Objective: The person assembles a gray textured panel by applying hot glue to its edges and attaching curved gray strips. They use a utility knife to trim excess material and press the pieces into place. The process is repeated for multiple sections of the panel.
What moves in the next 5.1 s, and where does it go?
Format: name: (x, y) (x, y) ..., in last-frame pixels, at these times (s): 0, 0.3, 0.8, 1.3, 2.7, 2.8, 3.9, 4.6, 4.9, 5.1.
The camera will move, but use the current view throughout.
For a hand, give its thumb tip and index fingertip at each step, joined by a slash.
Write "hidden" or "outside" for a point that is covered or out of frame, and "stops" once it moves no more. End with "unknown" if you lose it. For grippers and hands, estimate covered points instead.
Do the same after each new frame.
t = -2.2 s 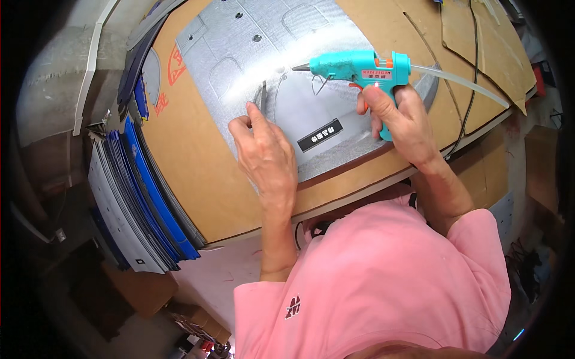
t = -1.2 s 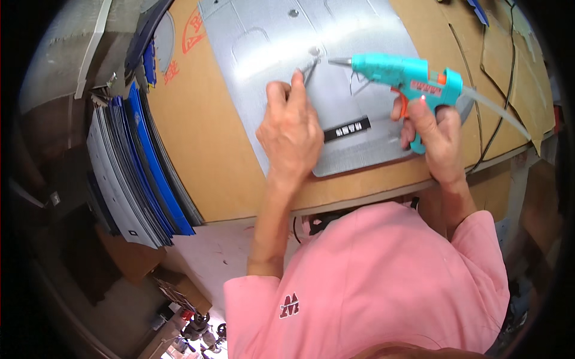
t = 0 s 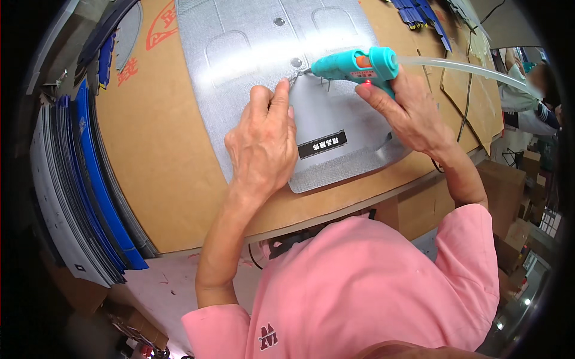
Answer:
teal hot glue gun: (361, 66) (385, 76) (382, 73) (403, 98) (418, 133) (421, 135) (415, 136) (397, 91) (466, 102) (480, 136)
curved gray collar strip: (332, 172) (333, 172) (330, 172) (331, 172) (331, 170) (331, 170) (332, 170) (328, 172) (375, 162) (318, 169)
left hand: (288, 111)/(286, 86) (287, 112)/(284, 87) (286, 110)/(283, 86) (287, 109)/(282, 86) (286, 106)/(281, 85) (285, 106)/(282, 85) (285, 106)/(282, 84) (283, 104)/(276, 93) (367, 140)/(353, 129) (398, 147)/(393, 123)
right hand: (361, 89)/(361, 67) (385, 96)/(385, 73) (382, 92)/(387, 74) (406, 116)/(402, 87) (422, 151)/(417, 123) (424, 153)/(420, 125) (421, 152)/(415, 131) (396, 108)/(398, 82) (456, 121)/(459, 98) (467, 149)/(476, 129)

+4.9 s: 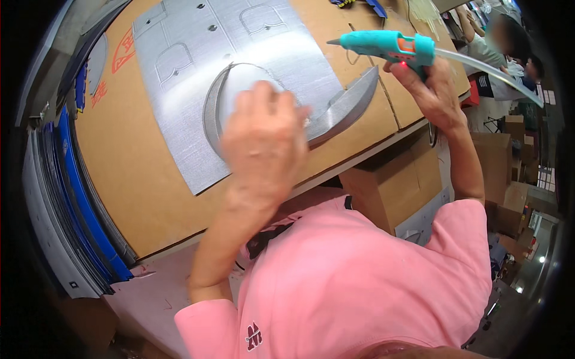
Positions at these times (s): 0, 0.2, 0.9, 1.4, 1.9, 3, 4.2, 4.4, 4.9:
teal hot glue gun: (394, 48) (421, 76) (428, 84) (425, 84) (414, 89) (422, 41) stops
curved gray collar strip: (316, 130) (268, 152) (266, 153) (265, 153) (265, 152) (277, 147) stops
left hand: (303, 112)/(286, 103) (347, 117)/(334, 94) (347, 114)/(345, 90) (347, 114)/(345, 90) (348, 114)/(346, 90) (236, 169)/(206, 123) (224, 107)/(216, 85) (222, 111)/(217, 87) (222, 113)/(218, 87)
right hand: (391, 71)/(391, 50) (415, 97)/(420, 76) (424, 102)/(429, 84) (418, 102)/(425, 81) (410, 108)/(416, 85) (418, 68)/(444, 59) (283, 78)/(276, 54) (285, 78)/(271, 59) (275, 75)/(263, 59)

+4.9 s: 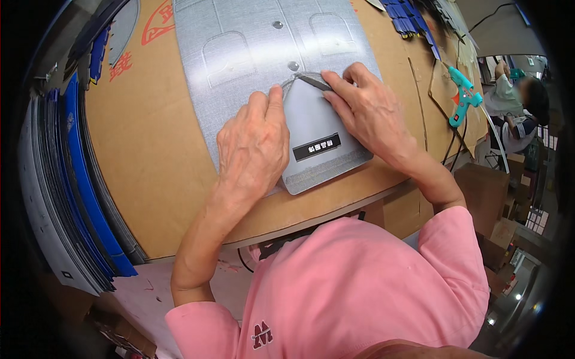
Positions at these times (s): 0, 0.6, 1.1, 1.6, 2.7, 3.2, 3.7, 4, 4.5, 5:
gray shirt-print panel: (289, 66) (289, 66) (289, 66) (289, 66) (298, 56) (311, 87) (478, 242) (464, 258) (448, 263) (430, 250)
curved gray collar strip: (327, 173) (328, 175) (328, 174) (325, 174) (314, 160) (291, 208) (408, 215) (459, 188) (455, 222) (438, 229)
left hand: (275, 122)/(275, 92) (276, 118)/(292, 80) (278, 106)/(293, 75) (276, 105)/(294, 72) (237, 78)/(227, 38) (189, 115)/(155, 63) (452, 231)/(478, 198) (426, 155)/(433, 136) (372, 134)/(383, 122) (366, 141)/(377, 125)
right hand: (336, 95)/(328, 75) (325, 91)/(317, 77) (330, 96)/(319, 81) (360, 134)/(346, 92) (359, 78)/(363, 50) (397, 146)/(399, 125) (451, 253)/(453, 248) (435, 236)/(435, 233) (436, 230)/(434, 228) (423, 223)/(427, 215)

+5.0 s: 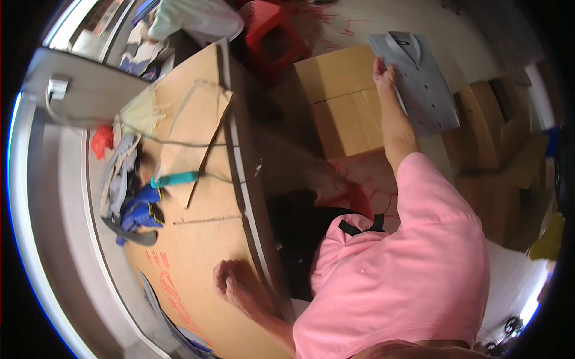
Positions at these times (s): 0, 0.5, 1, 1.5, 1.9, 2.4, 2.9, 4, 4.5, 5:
teal hot glue gun: (169, 180) (169, 180) (169, 180) (169, 180) (167, 176) (155, 256) (227, 310) (243, 314) (237, 302) (234, 299)
gray shirt-print panel: (418, 83) (388, 140) stops
gray shirt-print panel: outside outside outside outside (200, 320) (196, 307) (211, 310) stops
left hand: (231, 272)/(221, 261) (221, 349)/(213, 357) outside outside (260, 297)/(229, 299) (266, 298)/(243, 301) (269, 316)/(254, 319) (266, 319)/(255, 319) stops
right hand: (394, 64)/(382, 59) (353, 50)/(355, 57) (208, 89)/(201, 89) (196, 174)/(199, 163) (185, 178)/(181, 147) (184, 246)/(179, 232) (254, 303)/(241, 292) (272, 306)/(251, 303) (266, 296)/(242, 290) (260, 294)/(239, 286)

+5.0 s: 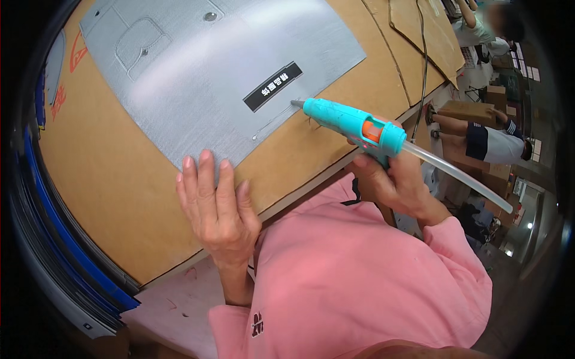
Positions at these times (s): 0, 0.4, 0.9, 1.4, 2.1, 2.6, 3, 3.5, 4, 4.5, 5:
teal hot glue gun: (361, 127) (378, 111) (382, 100) (460, 28) (447, 35) (460, 40) stops
curved gray collar strip: hidden hidden hidden outside outside outside hidden (288, 142) (289, 147) (274, 147) (276, 148)
left hand: (240, 179)/(226, 162) (242, 179)/(225, 161) (234, 180)/(223, 162) (213, 173)/(196, 156) (214, 173)/(196, 155) (216, 173)/(195, 153) (176, 180)/(152, 166) (268, 187)/(251, 167) (248, 187)/(242, 173) (228, 177)/(223, 159) (221, 185)/(226, 158)
right hand: (356, 160)/(362, 123) (371, 144)/(381, 114) (374, 131)/(384, 108) (450, 30)/(457, 30) (436, 41)/(444, 45) outside outside (367, 135)/(349, 114) (358, 119)/(337, 111) (347, 118)/(317, 101) (346, 122)/(313, 105)

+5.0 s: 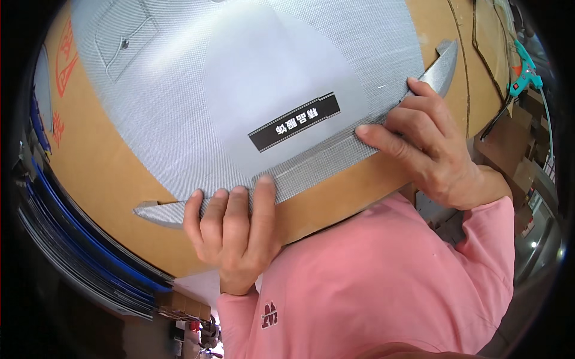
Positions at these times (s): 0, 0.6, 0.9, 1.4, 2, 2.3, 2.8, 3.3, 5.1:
teal hot glue gun: (526, 72) (526, 72) (526, 72) (526, 72) (526, 72) (526, 72) (526, 72) (526, 72) (373, 39)
curved gray collar strip: (316, 164) (310, 149) (315, 144) (318, 146) (316, 142) (315, 134) (313, 114) (306, 124) (323, 159)
left hand: (255, 200)/(261, 177) (266, 191)/(284, 151) (266, 191)/(289, 147) (254, 201)/(272, 166) (255, 207)/(256, 181) (255, 199)/(257, 180) (252, 199)/(265, 167) (257, 181)/(272, 159) (311, 193)/(224, 152)
right hand: (397, 145)/(366, 126) (374, 148)/(337, 145) (375, 151)/(344, 134) (396, 142)/(384, 126) (409, 141)/(400, 127) (403, 129)/(395, 115) (387, 83)/(397, 38) (363, 71)/(345, 20) (375, 87)/(365, 34)

